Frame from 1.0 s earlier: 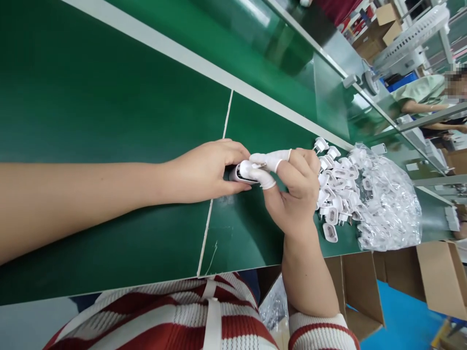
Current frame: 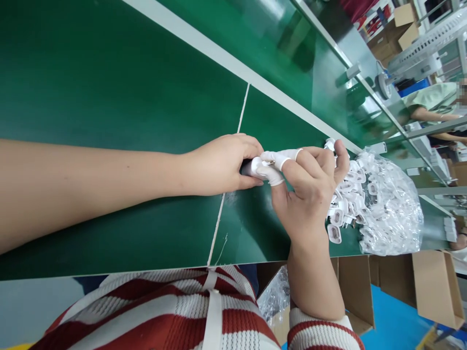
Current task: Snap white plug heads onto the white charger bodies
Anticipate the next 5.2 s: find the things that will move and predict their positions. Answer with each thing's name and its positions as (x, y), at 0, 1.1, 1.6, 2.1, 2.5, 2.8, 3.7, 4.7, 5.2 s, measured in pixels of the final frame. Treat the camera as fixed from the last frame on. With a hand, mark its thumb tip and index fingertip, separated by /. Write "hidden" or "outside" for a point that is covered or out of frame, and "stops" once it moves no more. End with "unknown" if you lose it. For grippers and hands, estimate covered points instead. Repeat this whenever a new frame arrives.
white charger body: (248, 168) (263, 170) (258, 98) (253, 11) hidden hidden hidden hidden hidden
white plug head: (259, 166) (277, 167) (267, 81) outside hidden hidden hidden hidden hidden
white charger body: (377, 149) (377, 149) (377, 149) (377, 149) (377, 149) (377, 149) (377, 149) (377, 149) (311, 101)
bunch of white plug heads: hidden hidden (299, 207) (284, 206) (279, 207) stops
left hand: (264, 182)/(259, 174) (274, 183)/(270, 170) unknown
right hand: (276, 162)/(270, 179) (285, 162)/(289, 146) (304, 173)/(317, 167) (289, 176)/(292, 158) (280, 168)/(284, 155) (277, 168)/(281, 159) (281, 174)/(285, 158) (278, 173)/(281, 159) (296, 170)/(298, 156)

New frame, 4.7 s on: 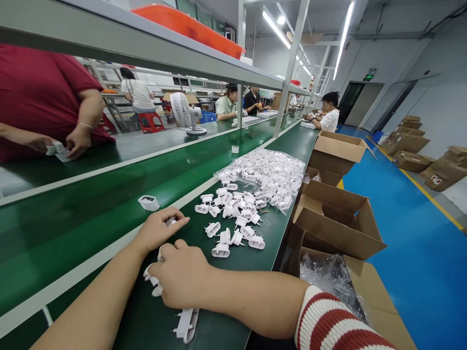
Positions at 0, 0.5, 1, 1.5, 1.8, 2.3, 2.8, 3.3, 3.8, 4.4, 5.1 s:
white charger body: (149, 203) (129, 209) (107, 226) (99, 336) (91, 337) outside outside outside outside (80, 348) outside
white plug head: hidden (136, 270) (119, 255) outside (51, 339) outside outside outside (86, 338) (95, 316) (93, 330)
left hand: (188, 219)/(182, 223) (148, 207)/(116, 201) (131, 225)/(109, 216) (137, 326)/(124, 281) (127, 322)/(127, 306) (120, 327)/(122, 314) (118, 329)/(123, 311) (120, 328)/(122, 315) (120, 326)/(120, 318) (122, 322)/(117, 318) (121, 322)/(116, 322)
right hand: (160, 289)/(149, 278) (163, 272)/(148, 266) (146, 234)/(152, 236) (103, 294)/(122, 270) (106, 301)/(104, 273) (101, 320)/(82, 323) (106, 317)/(86, 325) (111, 312)/(88, 324) (124, 303)/(95, 324) (95, 316)/(80, 320) (101, 319)/(81, 330)

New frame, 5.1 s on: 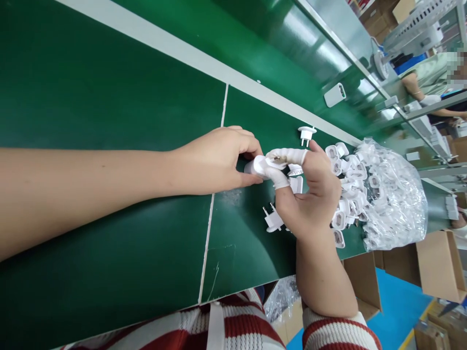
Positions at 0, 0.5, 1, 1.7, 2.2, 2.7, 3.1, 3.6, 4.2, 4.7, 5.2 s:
white charger body: (252, 168) (254, 167) (251, 168) (289, 196) (298, 201) hidden hidden hidden hidden hidden hidden
white plug head: (263, 164) (267, 163) (261, 165) (332, 216) (338, 217) hidden hidden hidden hidden hidden hidden
white charger body: (335, 94) (335, 94) (335, 94) (335, 94) (335, 94) (335, 94) (335, 94) outside (278, 187) (239, 168) (237, 167)
white plug head: hidden hidden hidden hidden hidden hidden (280, 182) (291, 170) (285, 163) (253, 165) (250, 165)
left hand: (267, 180)/(256, 170) (265, 178)/(255, 168) (264, 178)/(256, 168) (274, 184)/(263, 171) (275, 184)/(268, 168) (228, 47)/(221, 30) outside (271, 46)/(262, 28) (259, 187)/(259, 157) (258, 183)/(255, 167) (257, 183)/(254, 168)
right hand: (276, 167)/(273, 160) (277, 165)/(278, 161) (280, 169)/(275, 166) (275, 174)/(275, 152) (285, 179)/(281, 169) (288, 229)/(275, 207) (292, 196)/(274, 174) (284, 174)/(282, 148) (294, 166)/(295, 134) (264, 171)/(260, 140) (264, 167)/(254, 164)

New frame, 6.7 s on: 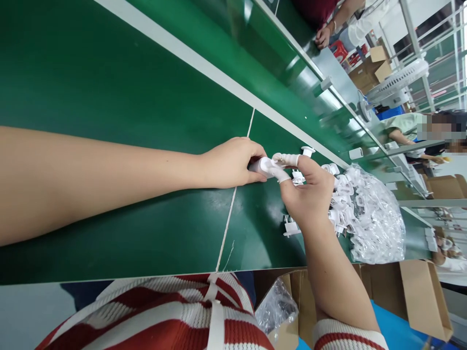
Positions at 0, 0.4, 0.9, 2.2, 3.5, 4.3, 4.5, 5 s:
white charger body: (256, 166) (257, 166) (260, 168) (236, 37) (219, 9) stops
white plug head: (266, 165) (267, 165) (271, 167) (228, 23) outside stops
white charger body: (355, 153) (355, 153) (355, 153) (355, 153) (355, 153) (345, 138) (342, 134) (316, 205)
white plug head: hidden hidden hidden hidden (299, 177) (298, 172) (308, 171) (318, 174)
white plug head: (308, 151) (308, 151) (308, 151) (304, 159) hidden (273, 166) stops
left hand: (267, 179)/(262, 170) (266, 179)/(262, 170) (269, 179)/(263, 170) (231, 55)/(213, 36) (266, 109)/(253, 108) unknown
right hand: (279, 167)/(276, 160) (280, 168)/(274, 164) (282, 173)/(274, 161) (291, 182)/(293, 167) (298, 192)/(297, 169) (290, 188)/(291, 175) (301, 182)/(302, 171) (325, 172)/(311, 166)

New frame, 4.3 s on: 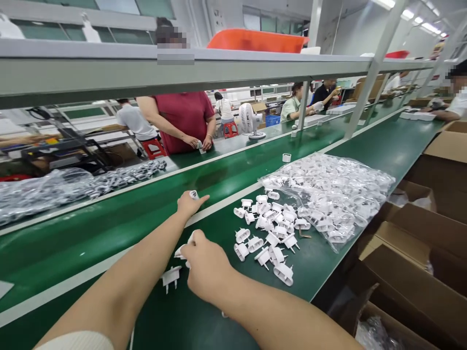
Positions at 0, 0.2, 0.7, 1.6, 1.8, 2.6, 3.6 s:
white charger body: (193, 195) (191, 196) outside outside outside outside (47, 248)
white plug head: (185, 253) (186, 245) (39, 321) outside outside outside (44, 241)
right hand: (192, 270)/(182, 262) (193, 257)/(183, 251) (159, 257)/(169, 252) (129, 320)/(116, 325) (129, 317)/(121, 322) (137, 311)/(135, 314) (151, 294)/(135, 291)

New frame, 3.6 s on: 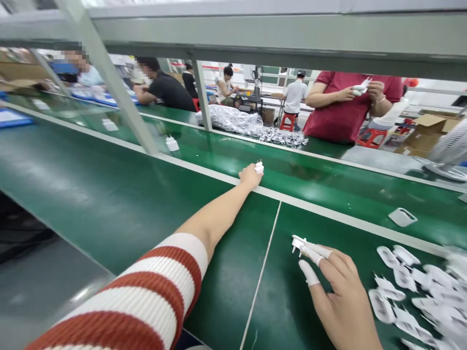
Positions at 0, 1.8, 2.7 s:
white charger body: (259, 170) (204, 189) (204, 189)
white plug head: (260, 165) (201, 184) (201, 184)
left hand: (264, 171)/(258, 168) (237, 211)/(233, 205) (232, 231)/(233, 228)
right hand: (309, 267)/(301, 252) (410, 342)/(369, 289) (377, 348)/(432, 345)

